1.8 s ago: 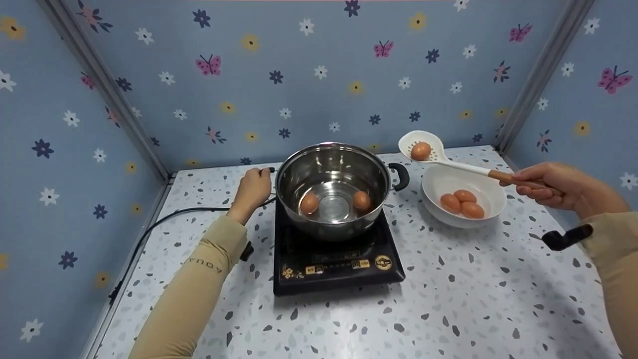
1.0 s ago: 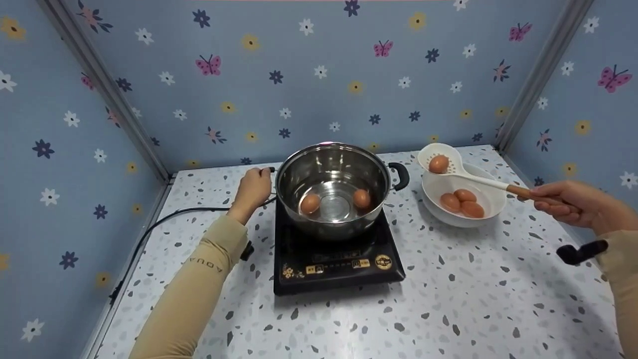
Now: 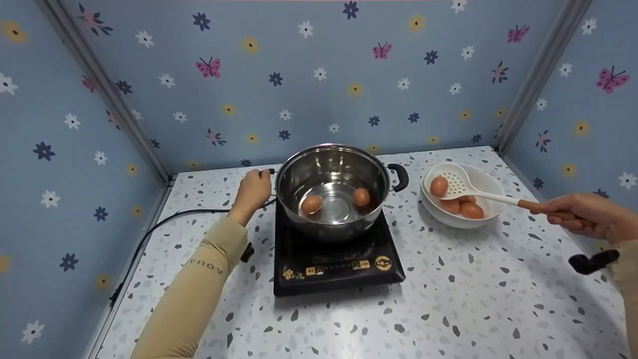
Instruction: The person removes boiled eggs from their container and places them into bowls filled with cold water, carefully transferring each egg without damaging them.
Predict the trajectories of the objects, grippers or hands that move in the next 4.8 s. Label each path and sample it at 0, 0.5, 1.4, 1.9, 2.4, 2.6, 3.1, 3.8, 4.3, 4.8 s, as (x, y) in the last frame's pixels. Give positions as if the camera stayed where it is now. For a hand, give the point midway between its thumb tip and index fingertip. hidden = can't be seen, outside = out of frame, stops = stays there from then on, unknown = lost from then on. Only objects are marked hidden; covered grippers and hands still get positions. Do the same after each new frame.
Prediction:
white slotted spoon with wooden handle: (489, 195) (490, 193) (493, 183) (485, 166) (467, 153) (455, 148) (423, 145) (394, 154) (383, 161) (375, 173)
brown egg: (439, 185) (435, 186) (460, 210) stops
right hand: (527, 202) (527, 199) (532, 192) (524, 179) (506, 166) (496, 160) (463, 155) (433, 160) (417, 163) (406, 172)

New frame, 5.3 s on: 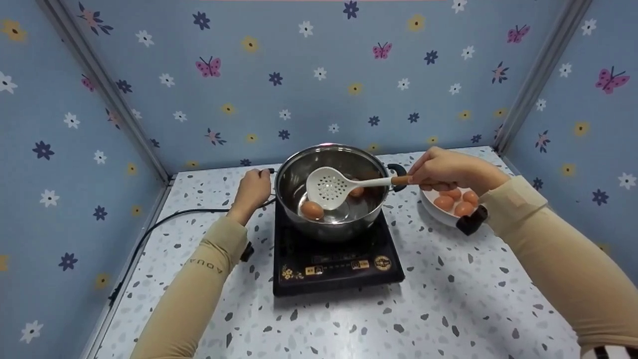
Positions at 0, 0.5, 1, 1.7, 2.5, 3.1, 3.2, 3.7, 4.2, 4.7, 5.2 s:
white slotted spoon with wooden handle: (369, 182) (362, 192) (359, 201) (356, 203) (364, 189) (374, 182) (376, 181) (386, 175) (396, 167) (415, 160) (430, 157)
brown egg: (312, 210) (307, 217) (306, 218) (304, 211) (321, 188) (331, 178) (333, 176) (344, 170) (353, 160) (372, 150) (388, 145)
right hand: (402, 180) (397, 184) (396, 189) (394, 192) (403, 186) (415, 180) (416, 179) (427, 176) (436, 168) (455, 163) (472, 161)

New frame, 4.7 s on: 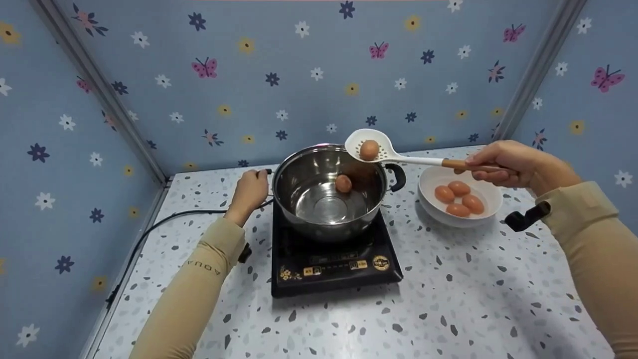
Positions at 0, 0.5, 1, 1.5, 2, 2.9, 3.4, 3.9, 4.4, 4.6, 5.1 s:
white slotted spoon with wooden handle: (412, 160) (427, 156) (448, 156) (464, 161) (476, 172) (485, 189) (487, 192) (487, 192) (489, 189) (491, 186) (489, 177)
brown egg: (369, 150) (386, 144) (403, 143) (422, 146) (437, 157) (443, 176) (438, 181) (433, 187) (444, 205) stops
right hand: (452, 162) (468, 160) (488, 163) (503, 169) (515, 180) (525, 197) (524, 196) (526, 198) (528, 196) (530, 193) (529, 187)

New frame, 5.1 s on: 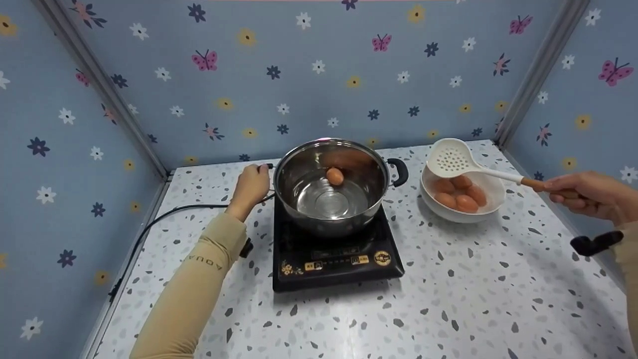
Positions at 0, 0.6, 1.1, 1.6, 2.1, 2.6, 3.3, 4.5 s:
white slotted spoon with wooden handle: (492, 173) (481, 161) (463, 148) (438, 140) (417, 144) (397, 150) (385, 155) (376, 168)
brown egg: (335, 177) (335, 177) (335, 177) (335, 177) (335, 177) (335, 177) (335, 177) (318, 188)
right hand: (533, 183) (513, 168) (499, 158) (477, 150) (458, 150) (435, 154) (417, 159) (399, 165)

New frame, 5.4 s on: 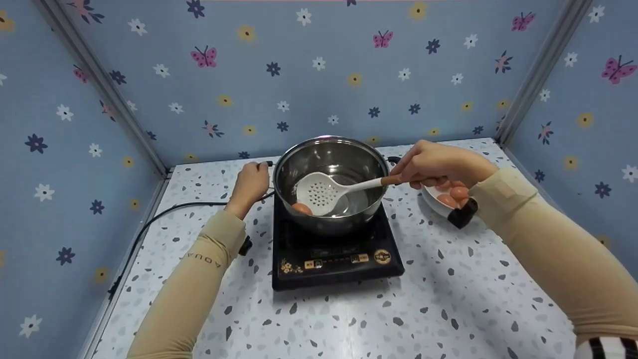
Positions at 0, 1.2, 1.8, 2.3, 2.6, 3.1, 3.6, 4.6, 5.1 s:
white slotted spoon with wooden handle: (360, 185) (357, 193) (367, 178) (375, 168) (382, 163) (395, 158) (410, 151) (450, 151) (469, 159)
brown egg: (301, 209) (305, 201) (321, 178) (330, 166) (338, 159) (351, 150) (367, 141) (409, 136) (427, 143)
right hand: (388, 176) (394, 182) (407, 173) (415, 166) (421, 162) (435, 158) (454, 154) (492, 158) (509, 167)

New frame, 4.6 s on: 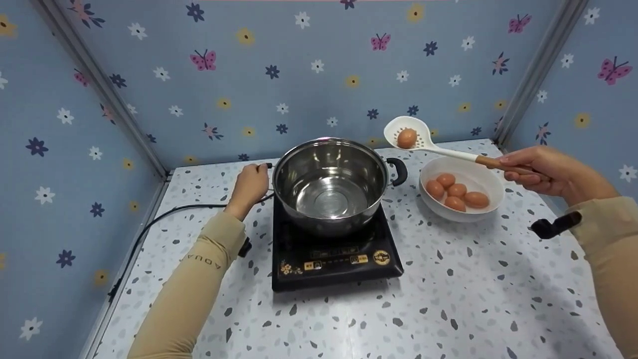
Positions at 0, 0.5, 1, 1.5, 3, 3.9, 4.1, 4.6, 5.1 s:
white slotted spoon with wooden handle: (448, 152) (467, 160) (482, 170) (491, 180) (500, 174) (478, 159) (467, 157) (442, 159) (424, 169)
brown egg: (407, 138) (425, 144) (439, 155) (444, 168) (437, 182) stops
right hand: (489, 159) (506, 168) (518, 177) (524, 182) (534, 180) (508, 167) (495, 167) (463, 173) (437, 187)

